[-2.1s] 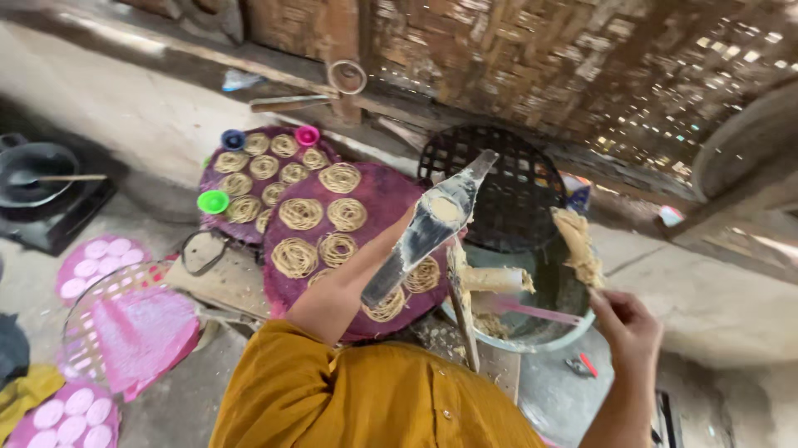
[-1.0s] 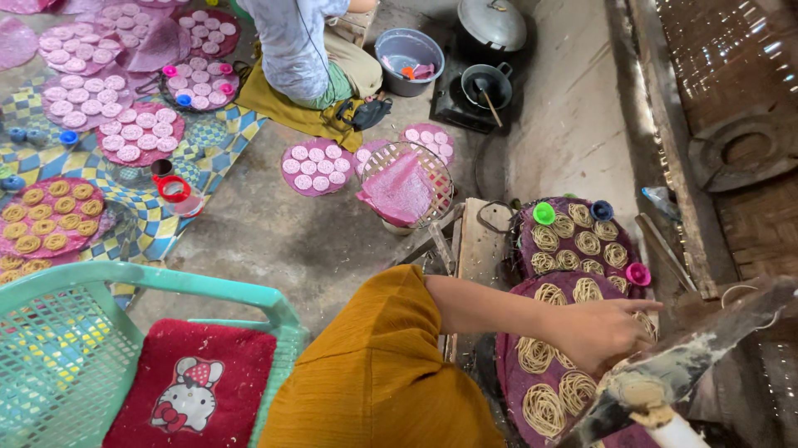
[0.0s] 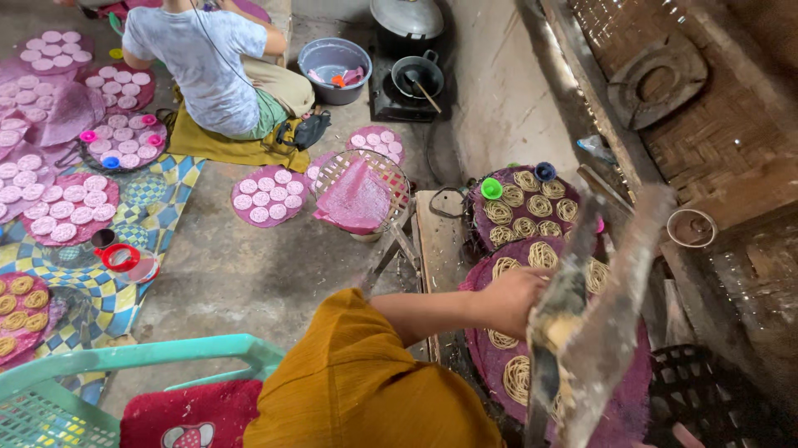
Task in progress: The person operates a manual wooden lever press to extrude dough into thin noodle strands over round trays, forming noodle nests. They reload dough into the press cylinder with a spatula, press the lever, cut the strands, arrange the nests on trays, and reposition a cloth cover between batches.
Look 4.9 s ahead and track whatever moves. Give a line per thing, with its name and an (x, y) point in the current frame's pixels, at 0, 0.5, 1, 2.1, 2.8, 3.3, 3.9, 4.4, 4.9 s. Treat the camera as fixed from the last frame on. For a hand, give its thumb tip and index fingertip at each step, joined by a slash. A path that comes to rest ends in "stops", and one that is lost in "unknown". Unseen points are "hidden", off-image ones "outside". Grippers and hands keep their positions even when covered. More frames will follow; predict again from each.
wooden noodle press: (592, 330) (524, 242) (476, 264) (453, 254) (479, 277) (460, 264) (467, 265) (504, 280) (590, 378)
purple-lined round tray of noodle nests: (555, 342) (555, 342) (569, 324) (567, 309) (603, 301) (578, 301) stops
left hand: (553, 340)/(570, 305) (509, 267)/(513, 231) (487, 282)/(501, 236) (495, 275)/(512, 235) (514, 280)/(529, 242) (494, 272)/(507, 235) (492, 267)/(506, 233) (496, 291)/(512, 257) (594, 241)/(672, 236)
right hand: (610, 369)/(604, 350) (583, 384)/(577, 366) outside/(604, 429) (583, 426)/(577, 425) (553, 408)/(555, 404) (550, 341)/(555, 340) (557, 331)/(561, 333) (558, 347)/(565, 333) outside/(547, 417)

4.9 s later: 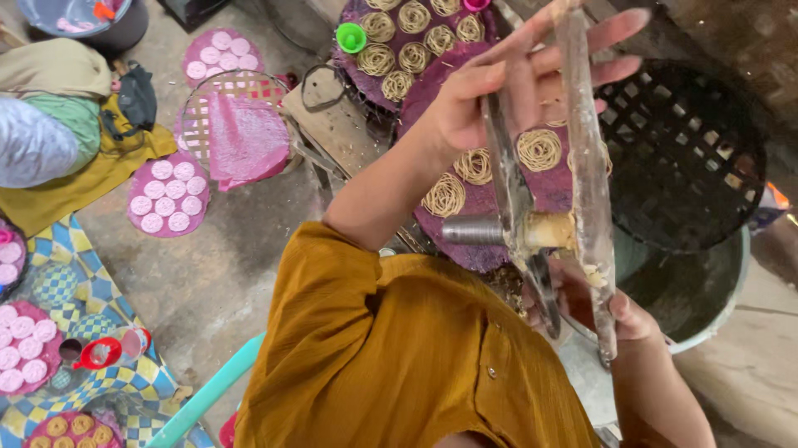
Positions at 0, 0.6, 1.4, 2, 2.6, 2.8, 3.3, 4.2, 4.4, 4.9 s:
wooden noodle press: (564, 228) (550, 207) (543, 208) (540, 231) (596, 186) (576, 191) (581, 205) (570, 214) (590, 206) (689, 238)
left hand: (494, 88)/(581, 10) (501, 34)/(559, 29) (482, 10)/(558, 0) (513, 61)/(577, 67) outside (573, 8)/(624, 15) outside/(640, 2) (595, 31)/(648, 44) (635, 5)/(696, 20) (285, 52)/(334, 15)
right hand: (625, 302)/(543, 261) (594, 268)/(551, 264) (582, 294)/(571, 276) (572, 304)/(565, 309) (643, 242)/(606, 255) (630, 247)/(597, 262) (630, 266)/(612, 273) (602, 274)/(598, 263) (620, 276)/(613, 259) (696, 294)/(681, 289)

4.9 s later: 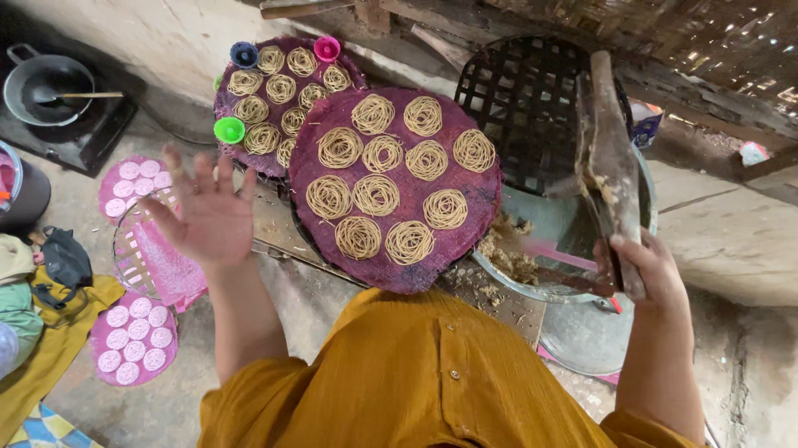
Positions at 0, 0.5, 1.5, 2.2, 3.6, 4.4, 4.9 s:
wooden noodle press: (608, 174) (555, 117) (514, 137) stops
purple-lined round tray of noodle nests: (395, 187) (395, 187) (395, 187) (370, 173) (399, 178) (230, 0) (161, 56)
left hand: (136, 200)/(168, 148) (113, 299)/(131, 254) (273, 232)/(267, 224) (301, 170)/(303, 167) (288, 180)/(303, 167) outside (57, 44)/(69, 28)
right hand: (617, 236)/(606, 235) (549, 177)/(591, 140) (565, 234)/(585, 216) (485, 239)/(487, 228) (487, 234)/(483, 222) (364, 25)/(363, 19) (216, 32)/(248, 67)

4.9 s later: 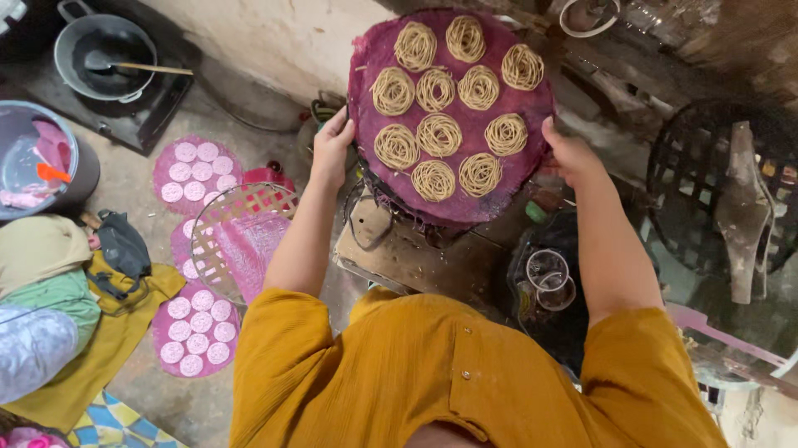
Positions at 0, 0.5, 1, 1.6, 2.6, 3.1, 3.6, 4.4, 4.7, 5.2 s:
purple-lined round tray of noodle nests: (449, 115) (451, 136) (445, 140) stops
black scalloped basin: (561, 286) (561, 286) (561, 286) (572, 303) (569, 275) stops
light red plastic cup: hidden hidden hidden hidden (467, 118) (404, 195) (421, 190) (406, 192) stops
olive green plastic cup: hidden hidden hidden hidden (460, 129) (392, 202) (344, 198) (490, 150) (502, 184) (497, 185)
dark red plastic cup: hidden hidden hidden hidden (453, 139) (387, 209) (349, 213) (432, 171) (405, 152) (448, 163)
light green plastic cup: hidden hidden hidden hidden (450, 151) (380, 220) (345, 221) (420, 174) (390, 157) (433, 167)
left hand: (361, 101)/(363, 77) (379, 112)/(376, 93) (361, 123)/(350, 112) (537, 207)/(565, 175) (469, 141)/(467, 88) (389, 212)/(392, 151) (329, 202)/(328, 149) (431, 179)/(429, 112) (406, 156)/(381, 90) (444, 163)/(437, 104)
right hand: (534, 102)/(524, 129) (509, 101)/(516, 139) (536, 134)/(563, 120) (591, 347)/(616, 340) (620, 270)/(648, 237) (413, 212)/(394, 169) (410, 203)/(402, 163) (466, 162)/(472, 124) (477, 191)/(492, 151) (426, 143)/(423, 133)

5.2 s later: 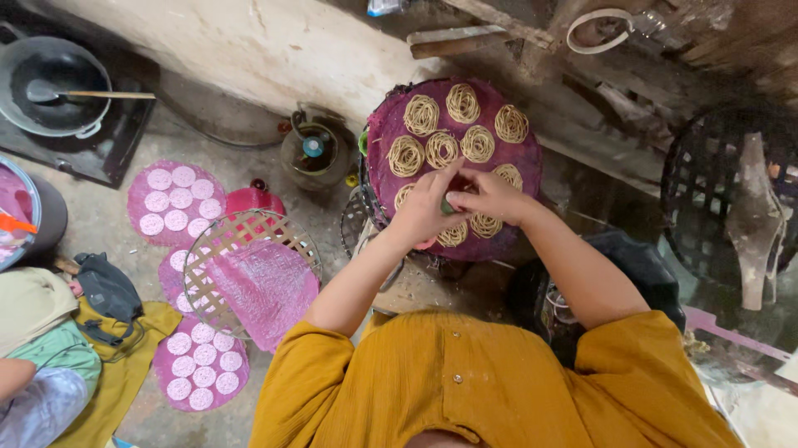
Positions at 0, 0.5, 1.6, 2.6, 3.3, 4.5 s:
wooden noodle press: (756, 218) (756, 218) (756, 218) (717, 212) outside (611, 197)
dark red plastic cup: (459, 193) (499, 84) (506, 107) stops
light green plastic cup: (446, 205) (378, 143) (398, 129) stops
black woven lattice tray: (736, 199) (736, 199) (736, 199) (736, 199) (746, 231) (641, 290)
left hand: (468, 216)/(458, 157) (397, 132)/(351, 92) (402, 149)/(365, 105) (762, 248)/(698, 210) (751, 219)/(737, 212) (502, 338)/(482, 328)
right hand: (449, 200)/(439, 181) (468, 78)/(503, 48) (722, 221)/(771, 210) (790, 301)/outside outside (687, 316)/(722, 298)

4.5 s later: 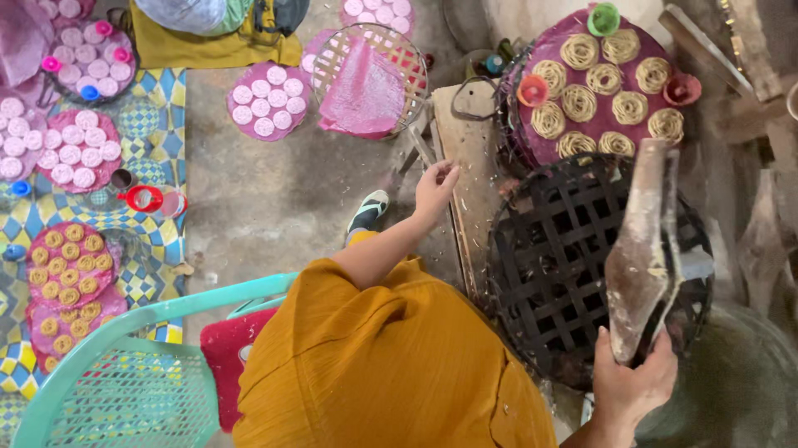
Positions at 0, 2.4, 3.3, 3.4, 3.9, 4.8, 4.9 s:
wooden noodle press: (645, 255) hidden outside outside outside outside outside
pink mesh liner sheet: (364, 93) (382, 28) (702, 205) (685, 254) (545, 241) (536, 234) (535, 234)
left hand: (463, 160)/(456, 151) outside (599, 99)/(619, 79) (590, 132)/(627, 90) (522, 208)/(551, 157) (511, 306)/(549, 276) (509, 318)/(547, 285)

